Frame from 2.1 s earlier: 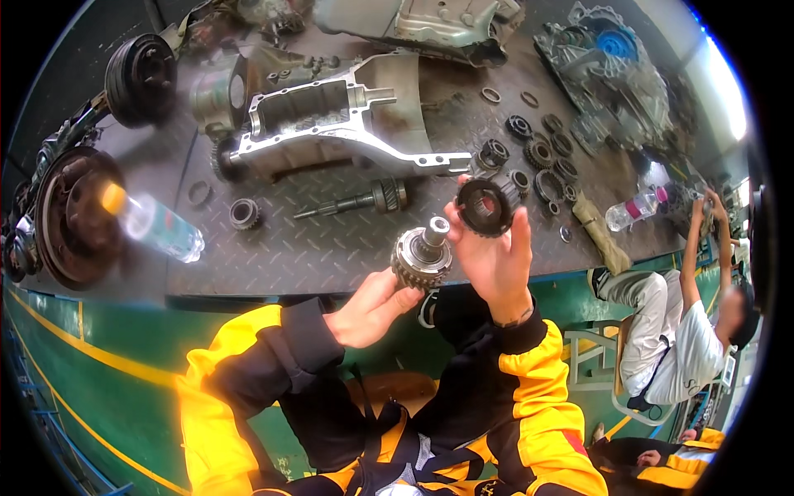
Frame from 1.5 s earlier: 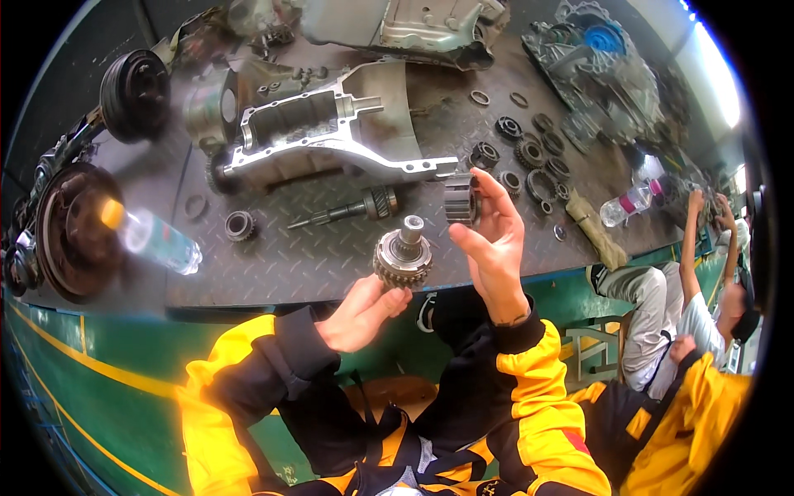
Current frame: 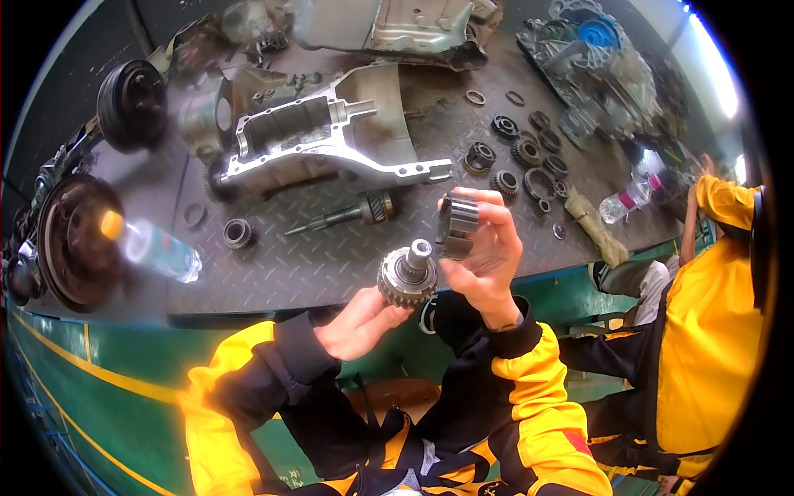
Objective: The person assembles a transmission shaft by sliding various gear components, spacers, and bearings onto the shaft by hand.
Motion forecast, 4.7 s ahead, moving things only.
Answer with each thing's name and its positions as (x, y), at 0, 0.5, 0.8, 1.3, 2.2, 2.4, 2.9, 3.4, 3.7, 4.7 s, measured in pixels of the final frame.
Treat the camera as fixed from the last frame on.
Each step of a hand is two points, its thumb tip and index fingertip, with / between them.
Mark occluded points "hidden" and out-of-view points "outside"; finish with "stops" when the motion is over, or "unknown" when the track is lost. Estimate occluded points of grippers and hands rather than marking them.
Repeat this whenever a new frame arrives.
dark splined synchronizer hub: (458, 227) (453, 227) (450, 227) (448, 229) (455, 238) (455, 241) (469, 213) (470, 211) (479, 201) (453, 208)
right hand: (436, 266)/(467, 207) (434, 268)/(470, 206) (435, 266)/(473, 190) (432, 264)/(460, 180) (501, 248)/(431, 211) (498, 254)/(432, 211) (508, 207)/(470, 165) (509, 203)/(477, 177) (515, 193)/(474, 184) (486, 207)/(438, 199)

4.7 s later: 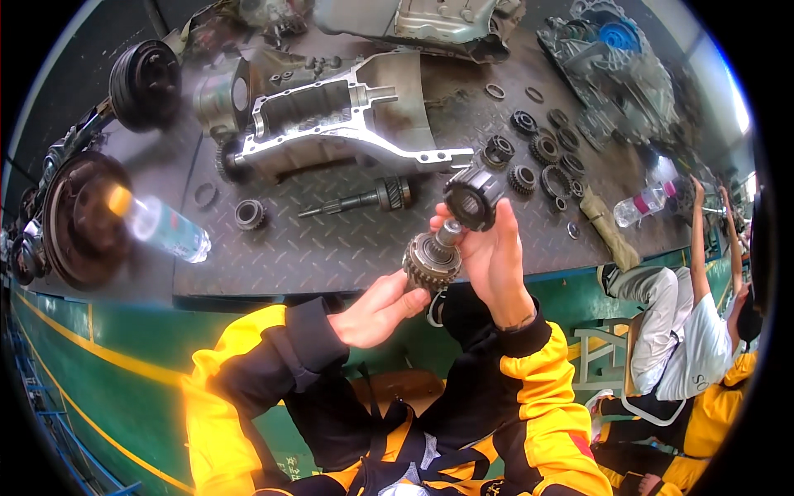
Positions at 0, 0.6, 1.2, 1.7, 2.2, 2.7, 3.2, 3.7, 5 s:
transmission shaft with gear: (432, 260) (438, 284) (427, 291) (427, 283) (427, 261) (408, 250) (407, 253) (409, 256) (418, 259)
dark splined synchronizer hub: (474, 198) (469, 262) (463, 273) (459, 259) (504, 193) (477, 214) (487, 194) (484, 194) (493, 194)
left hand: (429, 290)/(422, 303) (435, 308)/(445, 279) (433, 308)/(446, 285) (432, 304)/(440, 294) (427, 292)/(422, 303) (411, 284)/(413, 295) (415, 288)/(415, 296) (416, 291)/(414, 298) (422, 292)/(418, 306)
right hand: (507, 200)/(460, 188) (475, 298)/(455, 224) (451, 313)/(454, 239) (453, 301)/(458, 221) (535, 189)/(497, 182) (466, 225)/(486, 197) (481, 208)/(503, 183) (480, 208)/(505, 182) (498, 158)/(531, 135)

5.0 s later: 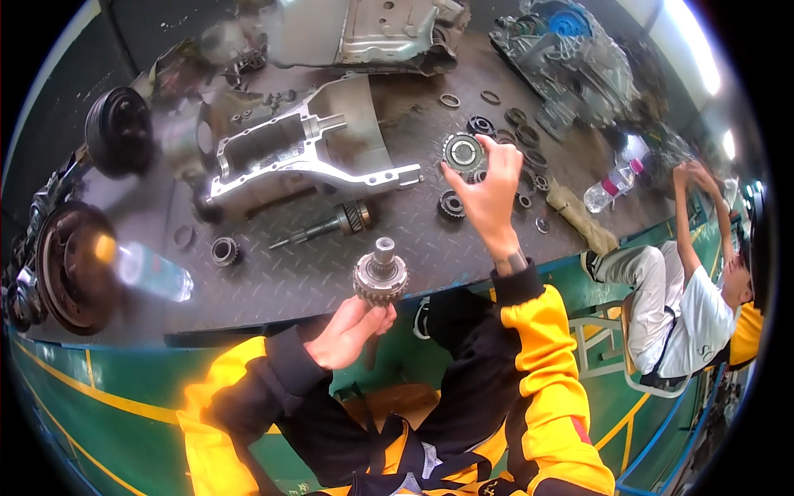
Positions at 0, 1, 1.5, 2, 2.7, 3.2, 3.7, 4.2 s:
transmission shaft with gear: (380, 277) (393, 283) (392, 283) (393, 297) (388, 279) (384, 276) (376, 277) (374, 275)
wide splined synchronizer hub: (463, 154) (447, 202) (427, 229) (404, 273) (395, 251) (389, 250) (377, 249) (373, 248)
left hand: (386, 308)/(387, 321) (395, 311)/(395, 322) (396, 312)/(394, 322) (397, 316)/(406, 308) (391, 297)/(396, 315) (387, 293)/(396, 311) (379, 293)/(388, 308) (375, 288)/(384, 307)
right hand: (449, 168)/(478, 139) (494, 190)/(416, 194) (475, 233)/(405, 213) (408, 308)/(390, 245) (397, 271)/(388, 235) (393, 266)/(385, 228) (455, 192)/(475, 177) (443, 215)/(468, 193)

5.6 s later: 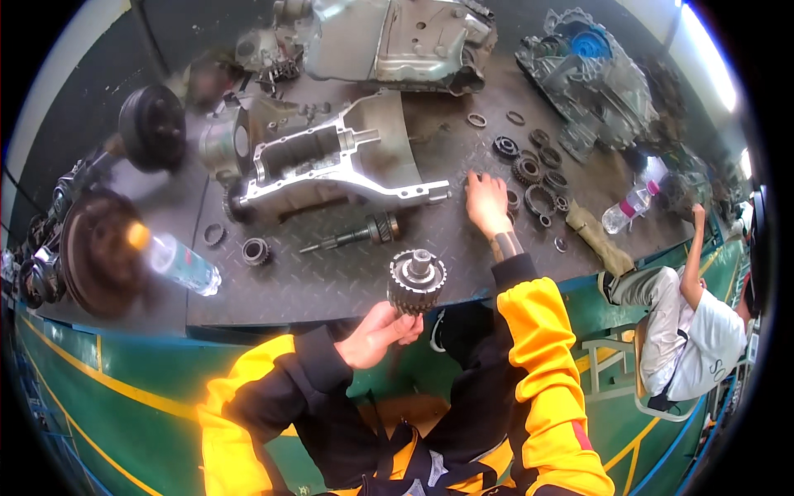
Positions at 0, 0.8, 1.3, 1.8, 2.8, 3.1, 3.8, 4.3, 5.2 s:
transmission shaft with gear: (411, 303) (421, 314) (416, 317) (413, 318) (399, 310) (402, 307) (393, 308) (388, 313) (403, 314)
wide splined synchronizer hub: (417, 278) (427, 295) (423, 302) (419, 302) (403, 298) (405, 295) (393, 290) (386, 295) (411, 301)
brass synchronizer ring: hidden (471, 236) (427, 292) (421, 291) (410, 292) (410, 289) (388, 281) (377, 287) (418, 298)
left hand: (413, 319)/(415, 330) (423, 332)/(427, 331) (425, 334)/(436, 312) (422, 333)/(434, 314) (414, 330)/(423, 319) (416, 325)/(419, 329) (405, 324)/(409, 330) (402, 330)/(402, 335) (406, 330)/(421, 320)
right hand: (466, 193)/(470, 174) (471, 260)/(477, 200) (449, 329)/(428, 240) (436, 318)/(409, 260) (419, 321)/(415, 264) (417, 317)/(415, 260) (453, 259)/(444, 235) (490, 213)/(496, 205) (546, 163)/(568, 161)

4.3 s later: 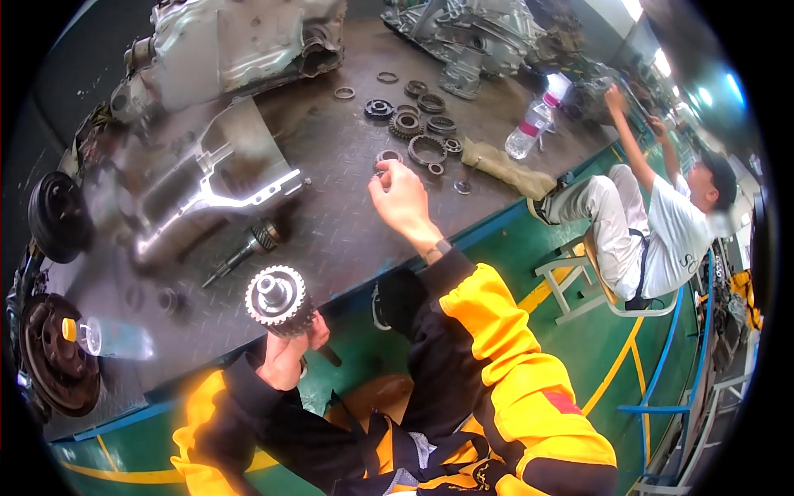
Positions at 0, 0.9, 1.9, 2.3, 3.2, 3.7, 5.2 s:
transmission shaft with gear: (289, 320) (303, 316) (309, 301) (307, 299) (319, 300) (318, 301) (299, 320)
wide splined synchronizer hub: (280, 303) (306, 301) (310, 283) (310, 279) (323, 285) (323, 287) hidden
brass synchronizer ring: (275, 295) (307, 292) (310, 271) hidden hidden hidden (295, 302)
steel synchronizer sleeve ring: (440, 125) hidden (203, 277) (224, 306) (239, 307) (243, 310) (252, 327)
left hand: (304, 333)/(315, 335) (307, 333)/(325, 316) (314, 322)/(331, 309) (315, 319)/(326, 315) (324, 320)/(336, 302) (324, 321)/(333, 306) (317, 332)/(313, 288)
right hand: (378, 179)/(383, 168) (436, 109)/(460, 100) (267, 257)/(251, 193) (281, 305)/(245, 254) (303, 308)/(255, 266) (310, 314)/(257, 271) (311, 373)/(231, 269)

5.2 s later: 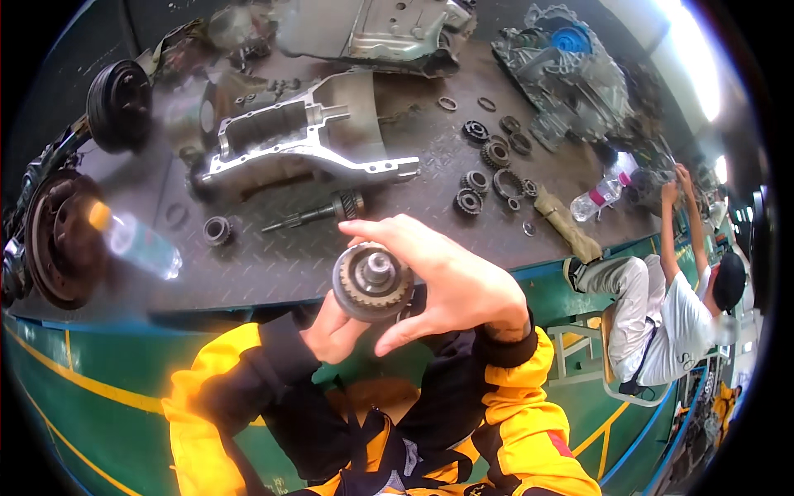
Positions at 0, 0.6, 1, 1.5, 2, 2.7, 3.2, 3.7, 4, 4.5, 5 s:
transmission shaft with gear: (371, 295) (363, 296) (360, 284) (351, 289) (353, 294) (350, 281) (350, 280) (346, 283) (361, 275) stops
brass synchronizer ring: (373, 277) (366, 278) (364, 261) (348, 260) (352, 269) (347, 254) (350, 252) (344, 254) (360, 249) stops
steel synchronizer sleeve ring: (372, 284) (366, 285) (363, 270) (350, 269) (352, 277) (350, 263) (351, 260) (346, 264) (361, 259) stops
left hand: (386, 312)/(395, 270) (379, 315)/(386, 295) (376, 302)/(378, 307) (368, 304)/(368, 306) (371, 308)/(363, 319) (371, 294)/(370, 302) (373, 296)/(370, 301) (375, 302)/(376, 293) (380, 294)/(385, 285) (383, 297)/(383, 284) (376, 296)/(376, 285)
right hand: (384, 347)/(350, 221) (401, 259)/(388, 238) (387, 258)/(376, 243) (395, 296)/(373, 281) (407, 236)/(401, 234) (365, 261)/(351, 271) (364, 273)/(344, 271) (363, 272)/(344, 268) (374, 270)/(355, 265) (368, 273)/(355, 269) (365, 269)/(352, 275)

